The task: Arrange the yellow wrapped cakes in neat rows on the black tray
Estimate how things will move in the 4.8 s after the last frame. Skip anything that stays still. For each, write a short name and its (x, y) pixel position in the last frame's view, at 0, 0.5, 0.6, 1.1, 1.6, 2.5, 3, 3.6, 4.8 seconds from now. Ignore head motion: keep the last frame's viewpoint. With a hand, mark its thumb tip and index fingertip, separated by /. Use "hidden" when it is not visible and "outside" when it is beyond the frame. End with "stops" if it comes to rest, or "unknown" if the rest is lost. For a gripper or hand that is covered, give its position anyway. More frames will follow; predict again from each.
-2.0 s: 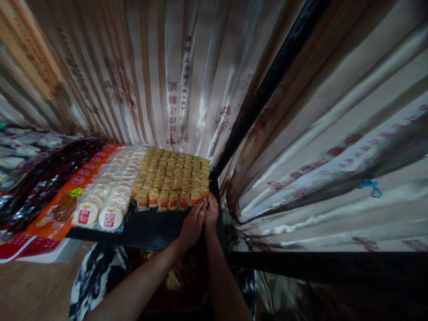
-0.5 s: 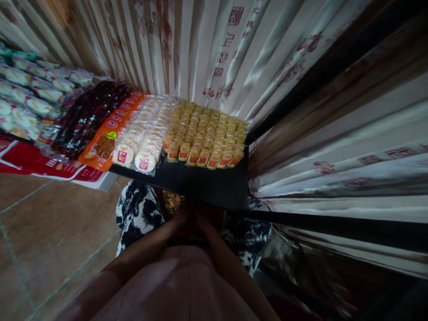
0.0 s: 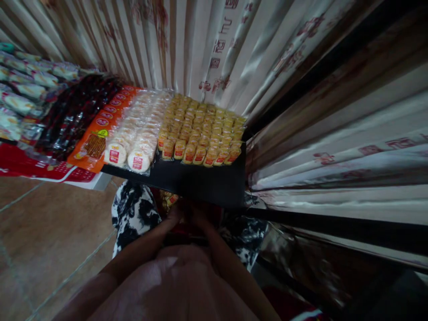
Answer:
yellow wrapped cake: hidden (177, 212) (177, 213) (190, 212) (210, 212) (250, 141) (264, 118) (255, 124) (248, 128)
right hand: (187, 212)/(184, 205) (182, 226)/(180, 206) (184, 226)/(180, 207) (197, 224)/(194, 210) (223, 216)/(216, 208) (252, 150)/(254, 140) (250, 148)/(250, 144) (237, 154)/(242, 145) unknown

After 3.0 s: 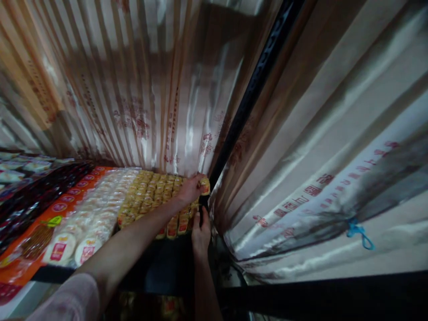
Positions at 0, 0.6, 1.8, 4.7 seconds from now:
left hand: (201, 187)/(205, 177) (203, 192)/(207, 190) (178, 266)/(189, 264) outside/(152, 317)
right hand: (199, 214)/(202, 207) (192, 220)/(197, 209) unknown

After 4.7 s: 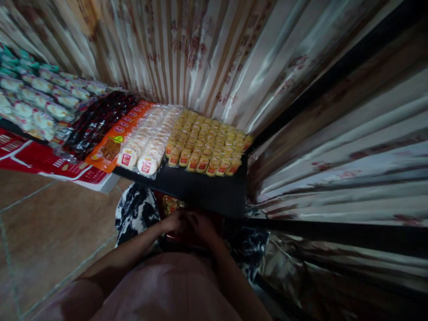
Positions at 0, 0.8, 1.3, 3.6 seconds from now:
yellow wrapped cake: hidden (204, 201) (210, 195) (255, 141)
left hand: (189, 224)/(192, 218) (199, 214)/(199, 209) (206, 206)/(200, 197) (257, 143)/(256, 144)
right hand: (190, 216)/(187, 216) (216, 202)/(210, 193) (226, 194)/(221, 185) unknown

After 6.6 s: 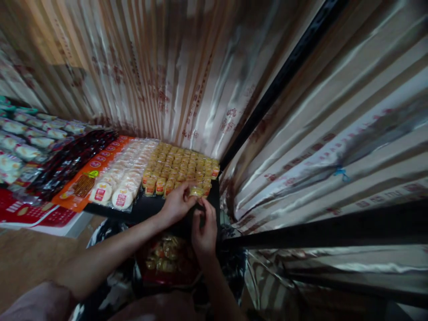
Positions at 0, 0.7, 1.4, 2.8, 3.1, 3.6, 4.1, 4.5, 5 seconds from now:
yellow wrapped cake: (197, 191) (222, 170) (219, 175) (215, 175) stops
yellow wrapped cake: hidden hidden hidden hidden hidden (157, 245) (159, 244) (156, 249) (177, 211)
left hand: (195, 196)/(196, 186) (221, 172)/(222, 167) (218, 171)/(220, 170) (151, 250)/(155, 245) unknown
right hand: (198, 213)/(202, 198) (219, 183)/(223, 176) (221, 181)/(214, 181) (154, 250)/(149, 245) unknown

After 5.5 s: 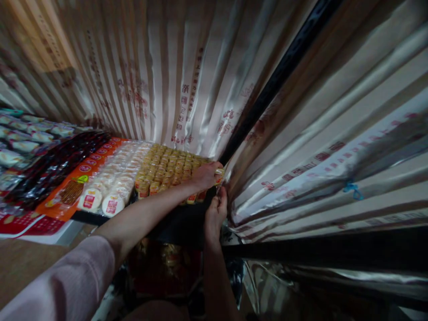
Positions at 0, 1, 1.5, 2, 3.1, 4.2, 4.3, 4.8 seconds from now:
yellow wrapped cake: (219, 175) hidden hidden (210, 180) stops
yellow wrapped cake: hidden hidden hidden hidden hidden (147, 261) (148, 257) (151, 242)
left hand: (218, 174)/(221, 169) (214, 178)/(216, 176) unknown
right hand: (217, 197)/(222, 187) (214, 190)/(210, 184) unknown

